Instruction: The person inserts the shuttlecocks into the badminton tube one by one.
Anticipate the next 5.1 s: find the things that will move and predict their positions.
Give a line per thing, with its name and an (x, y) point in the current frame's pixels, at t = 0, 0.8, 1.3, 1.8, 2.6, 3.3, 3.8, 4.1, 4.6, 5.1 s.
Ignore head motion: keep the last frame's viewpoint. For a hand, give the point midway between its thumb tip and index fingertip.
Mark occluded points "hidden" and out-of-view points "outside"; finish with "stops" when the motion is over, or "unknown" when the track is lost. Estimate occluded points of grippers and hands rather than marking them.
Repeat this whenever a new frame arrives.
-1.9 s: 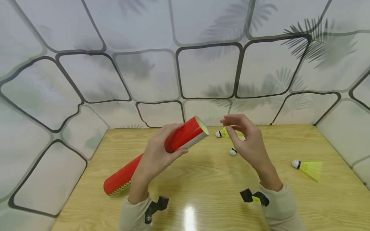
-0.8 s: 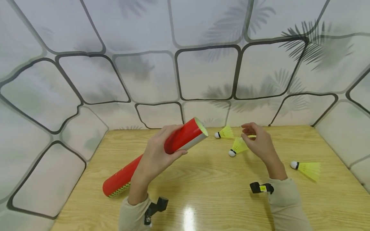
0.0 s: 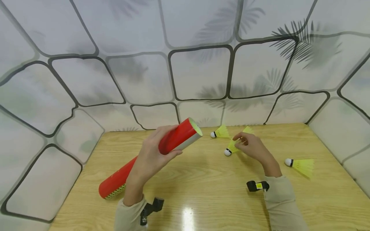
red badminton tube: (166, 144) (166, 144) (167, 144) (170, 145) (170, 146) (172, 146) stops
yellow shuttlecock: (232, 148) (230, 143) (231, 137) (233, 131) (225, 126) (214, 127) (208, 127) (206, 127) (203, 125) (201, 126)
left hand: (180, 139) (180, 139) (182, 140) (184, 141) (185, 141) (186, 142) stops
right hand: (234, 142) (232, 139) (235, 132) (237, 127) (233, 125) (224, 129) (216, 131) (212, 133) (206, 136) (204, 136)

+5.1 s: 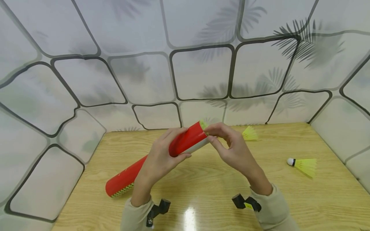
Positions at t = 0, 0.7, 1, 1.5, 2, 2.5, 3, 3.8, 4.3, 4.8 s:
right hand: (206, 136) (205, 136) (212, 130) (230, 121) (242, 119) (249, 122) (251, 129) (249, 135) (251, 134) (252, 131)

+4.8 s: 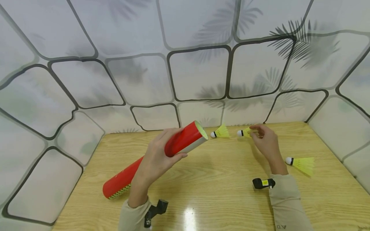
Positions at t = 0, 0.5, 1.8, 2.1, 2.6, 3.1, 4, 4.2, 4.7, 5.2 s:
yellow shuttlecock: (246, 133) (246, 130) (241, 119) (237, 119) (224, 123) (212, 127) (203, 126) (203, 126) (201, 125) hidden
right hand: (250, 130) (250, 127) (247, 118) (244, 119) (231, 123) (219, 128) (205, 135) (204, 135) stops

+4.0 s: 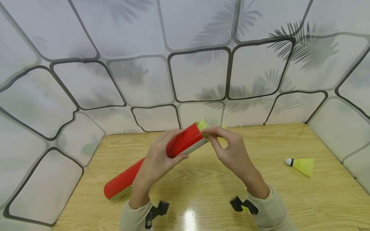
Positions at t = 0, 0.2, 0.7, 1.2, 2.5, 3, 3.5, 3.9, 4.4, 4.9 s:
right hand: (205, 136) (204, 136) (203, 136) (203, 137) (224, 124) (227, 126) (225, 132) (222, 136) (224, 136) (227, 133)

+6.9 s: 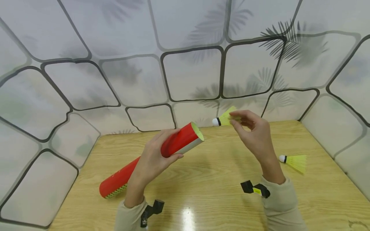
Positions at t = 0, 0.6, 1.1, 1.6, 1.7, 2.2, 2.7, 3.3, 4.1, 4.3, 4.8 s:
yellow shuttlecock: (225, 119) (215, 122) (206, 125) (200, 127) (200, 127) (197, 126) (195, 125) (194, 127) hidden hidden hidden
right hand: (230, 119) (221, 122) (212, 127) (206, 130) (205, 131) (200, 134) (197, 136) (197, 137) (198, 138) (207, 139) (242, 145)

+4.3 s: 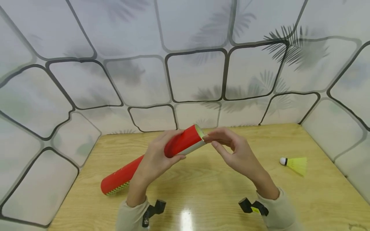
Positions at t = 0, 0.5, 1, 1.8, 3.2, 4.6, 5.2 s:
yellow shuttlecock: (295, 164) (295, 164) (295, 164) (295, 164) (294, 163) (280, 136) (267, 127)
right hand: (210, 140) (244, 146) (277, 154) (304, 166) (298, 163) (285, 138) (274, 129)

